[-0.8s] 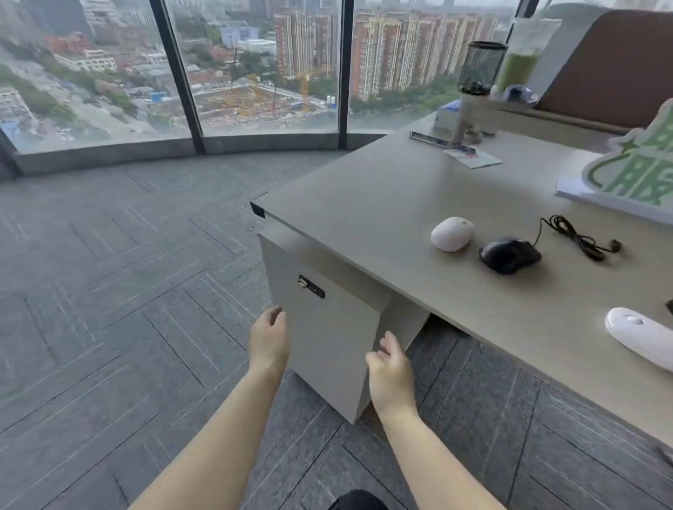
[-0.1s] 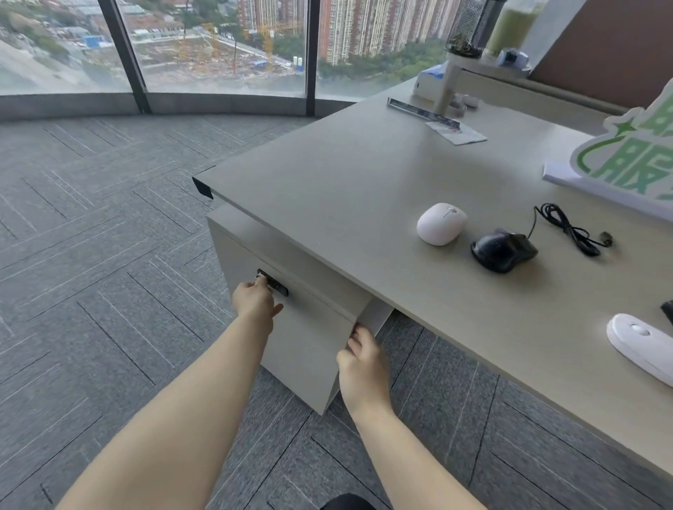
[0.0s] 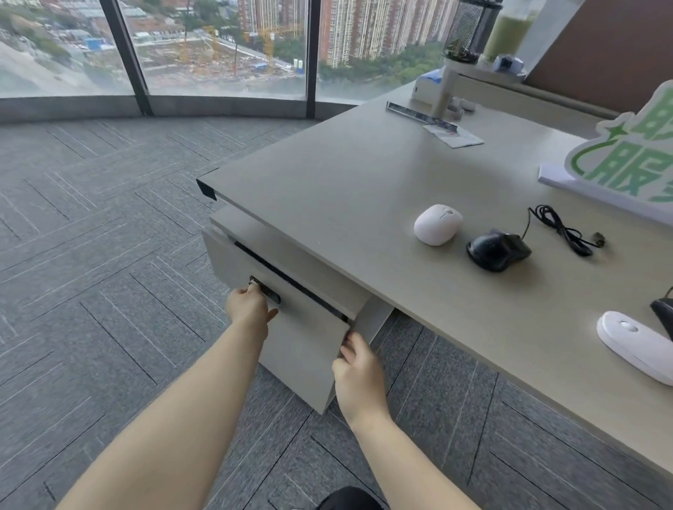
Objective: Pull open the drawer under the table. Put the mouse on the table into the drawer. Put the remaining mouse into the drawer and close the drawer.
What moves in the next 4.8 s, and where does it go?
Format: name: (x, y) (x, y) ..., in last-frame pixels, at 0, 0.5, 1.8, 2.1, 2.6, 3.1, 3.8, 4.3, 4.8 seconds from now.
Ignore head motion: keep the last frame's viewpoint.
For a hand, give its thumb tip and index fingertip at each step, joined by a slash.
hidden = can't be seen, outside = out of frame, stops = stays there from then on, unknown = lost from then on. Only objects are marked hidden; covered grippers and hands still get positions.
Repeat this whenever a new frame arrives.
gray cabinet drawer: (273, 298) (219, 359) (196, 370) stops
rounded pinkish-white mouse: (437, 224) (437, 224) (442, 222) (438, 222) (220, 231) (126, 316) (194, 333) (198, 343) (198, 343)
contoured black wired mouse: (497, 250) (497, 250) (503, 244) (515, 249) (448, 200) (258, 282) (268, 354) (281, 345) (281, 345)
slim white wireless mouse: (638, 345) (638, 345) (638, 345) (638, 345) (638, 345) (638, 345) (638, 345) (638, 345) (654, 354)
smooth black wired mouse: (665, 314) (665, 314) (665, 314) (665, 314) (665, 314) (665, 314) (665, 314) (665, 314) (659, 328)
left hand: (256, 286)/(258, 289) (143, 385)/(150, 382) (442, 234)/(432, 198) (447, 232)/(438, 204) (238, 237)/(207, 215) (141, 318)/(107, 302) (205, 331)/(183, 316) (416, 263)/(415, 246) outside/(671, 320)
right hand: (340, 366)/(341, 333) (258, 498)/(229, 488) (471, 243)/(482, 226) (508, 265)/(504, 249) (439, 218)/(439, 164) (252, 294)/(242, 258) (256, 337)/(261, 308) (534, 268)/(508, 261) outside

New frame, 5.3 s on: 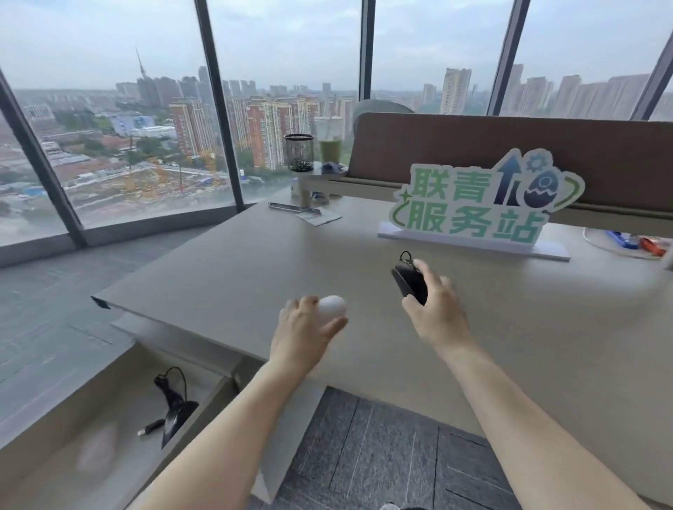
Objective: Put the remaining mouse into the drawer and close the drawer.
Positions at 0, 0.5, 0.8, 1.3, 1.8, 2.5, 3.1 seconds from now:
gray cabinet drawer: (110, 442) (110, 442) (110, 442) (110, 442) (110, 442) (99, 468) (164, 396)
slim white wireless mouse: (326, 310) (10, 413) outside (28, 492) outside stops
smooth black wired mouse: (411, 284) (130, 333) (90, 425) (94, 484) (53, 507) stops
left hand: (344, 317)/(317, 300) (42, 413)/(11, 409) (34, 476)/outside (62, 497)/(30, 492) outside outside (112, 415)/(134, 406)
right hand: (407, 296)/(413, 262) (143, 345)/(115, 304) (96, 437)/(91, 405) (102, 486)/(112, 465) outside outside (183, 437)/(231, 405)

